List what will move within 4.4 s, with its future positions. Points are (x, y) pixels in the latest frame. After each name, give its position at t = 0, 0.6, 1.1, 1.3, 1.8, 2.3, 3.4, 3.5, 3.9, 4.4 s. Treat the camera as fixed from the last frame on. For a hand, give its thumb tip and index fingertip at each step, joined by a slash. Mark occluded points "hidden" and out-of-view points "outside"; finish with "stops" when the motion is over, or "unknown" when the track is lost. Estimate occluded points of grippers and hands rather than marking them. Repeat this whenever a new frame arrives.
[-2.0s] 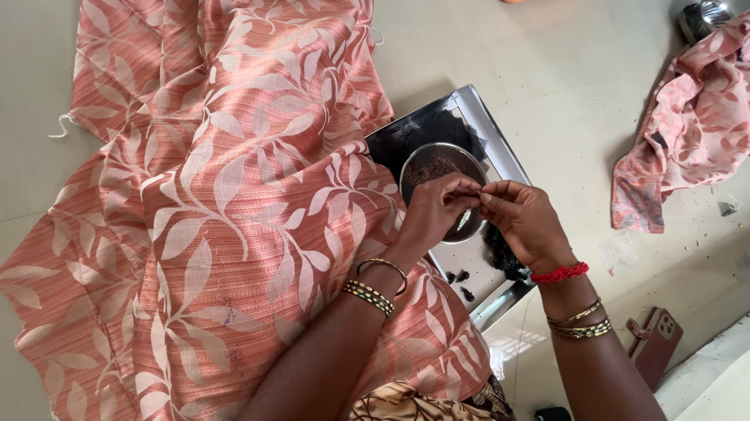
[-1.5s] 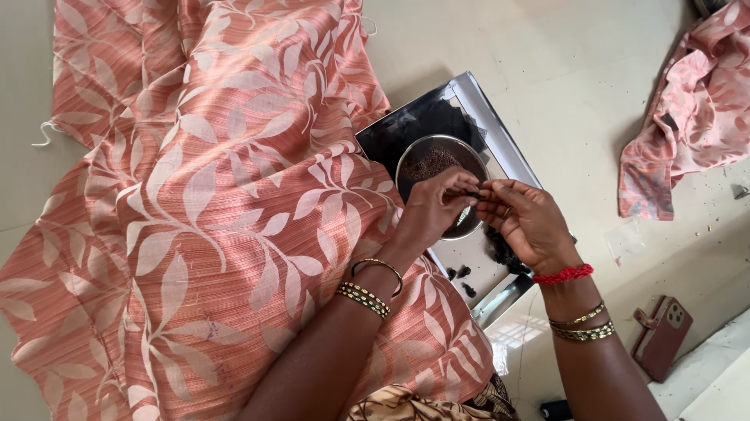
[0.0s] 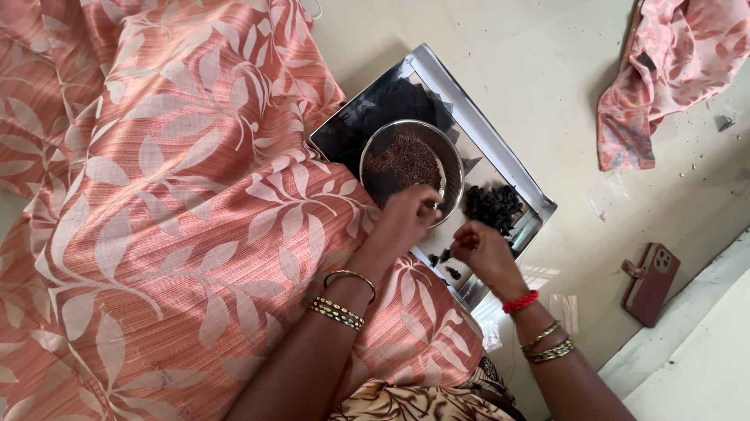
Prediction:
black mesh fabric piece: (470, 165) (470, 165) (473, 161) (476, 166) (463, 129) (446, 135) (395, 171) (393, 172) (396, 181) (405, 185)
left hand: (437, 214)/(440, 203) (423, 199)/(428, 193) (425, 196)/(432, 195) (425, 196)/(433, 195) (426, 198)/(432, 196) (411, 170)/(399, 157) (389, 176)/(392, 169) (388, 176)/(393, 167) (392, 179)/(397, 174) (404, 187)/(413, 183)
right hand: (452, 252)/(456, 241) (490, 170)/(490, 169) (473, 174)/(470, 154) (486, 164)/(485, 161) (459, 126)/(468, 123) (460, 143)/(463, 128) (412, 203)/(408, 191) (402, 218)/(401, 205) (424, 206)/(417, 196) (419, 181)/(413, 175)

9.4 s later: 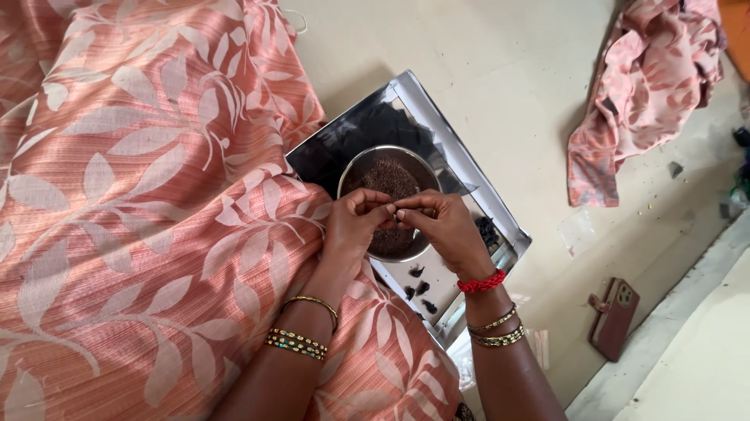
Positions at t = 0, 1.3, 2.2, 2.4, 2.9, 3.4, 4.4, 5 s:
black mesh fabric piece: (394, 214) (398, 212) (413, 213) (410, 206) (408, 205) (407, 204) (412, 209) (408, 203)
left hand: (392, 207)/(391, 200) (394, 211)/(398, 206) (404, 218)/(405, 213) (401, 205)/(404, 194) (407, 212)/(406, 207) (404, 210)/(408, 205) (409, 216)/(412, 206) (399, 203)/(405, 195)
right hand: (398, 214)/(394, 208) (403, 212)/(396, 205) (421, 204)/(417, 204) (417, 202)/(419, 191) (413, 203)/(415, 191) (411, 205)/(414, 188) (418, 209)/(415, 207) (415, 207)/(411, 199)

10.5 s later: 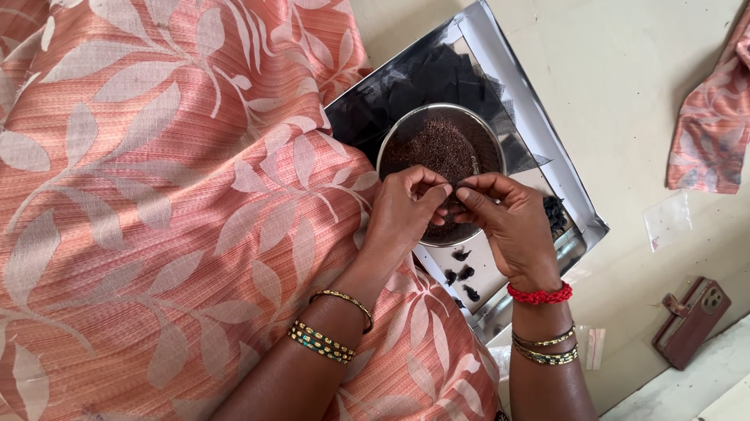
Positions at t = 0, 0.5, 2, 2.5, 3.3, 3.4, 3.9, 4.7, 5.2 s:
black mesh fabric piece: (454, 194) (452, 194) (457, 189) (459, 187) (456, 189) (456, 189) (455, 191) (467, 201) (462, 199)
left hand: (449, 187)/(449, 188) (441, 185)/(445, 185) (450, 190)/(454, 187) (454, 179)/(455, 184) (448, 189)/(452, 181) (447, 190)/(452, 182) (449, 187)/(452, 184) (462, 193)/(464, 187) (464, 189)/(463, 184)
right hand: (465, 194)/(463, 184) (465, 192)/(462, 182) (461, 191)/(460, 180) (470, 185)/(468, 174) (464, 191)/(464, 179) (463, 191)/(463, 180) (461, 191)/(458, 180) (469, 202)/(467, 189) (453, 216)/(455, 197)

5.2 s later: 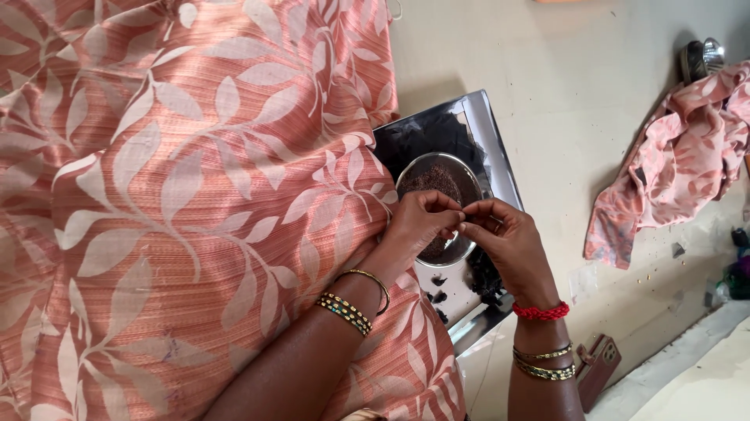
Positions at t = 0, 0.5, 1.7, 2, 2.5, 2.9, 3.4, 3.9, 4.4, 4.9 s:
black mesh fabric piece: (463, 220) (474, 215) (486, 213) (490, 211) (489, 214) stops
left hand: (461, 215)/(459, 212) (471, 222)/(476, 212) (485, 215)/(482, 208) (482, 209)/(490, 203) (484, 219)/(485, 215) (484, 221)/(483, 205) (483, 212)/(488, 206) (482, 222)/(486, 210) (481, 216)/(484, 209) (484, 217)/(486, 208)
right hand: (462, 228)/(463, 215) (484, 217)/(480, 209) (499, 212)/(491, 209) (502, 214)/(498, 208) (502, 214)/(497, 211) (497, 212)/(496, 205) (488, 209)/(493, 203) (495, 212)/(496, 205) (486, 212)/(492, 205) (489, 214)/(492, 208)

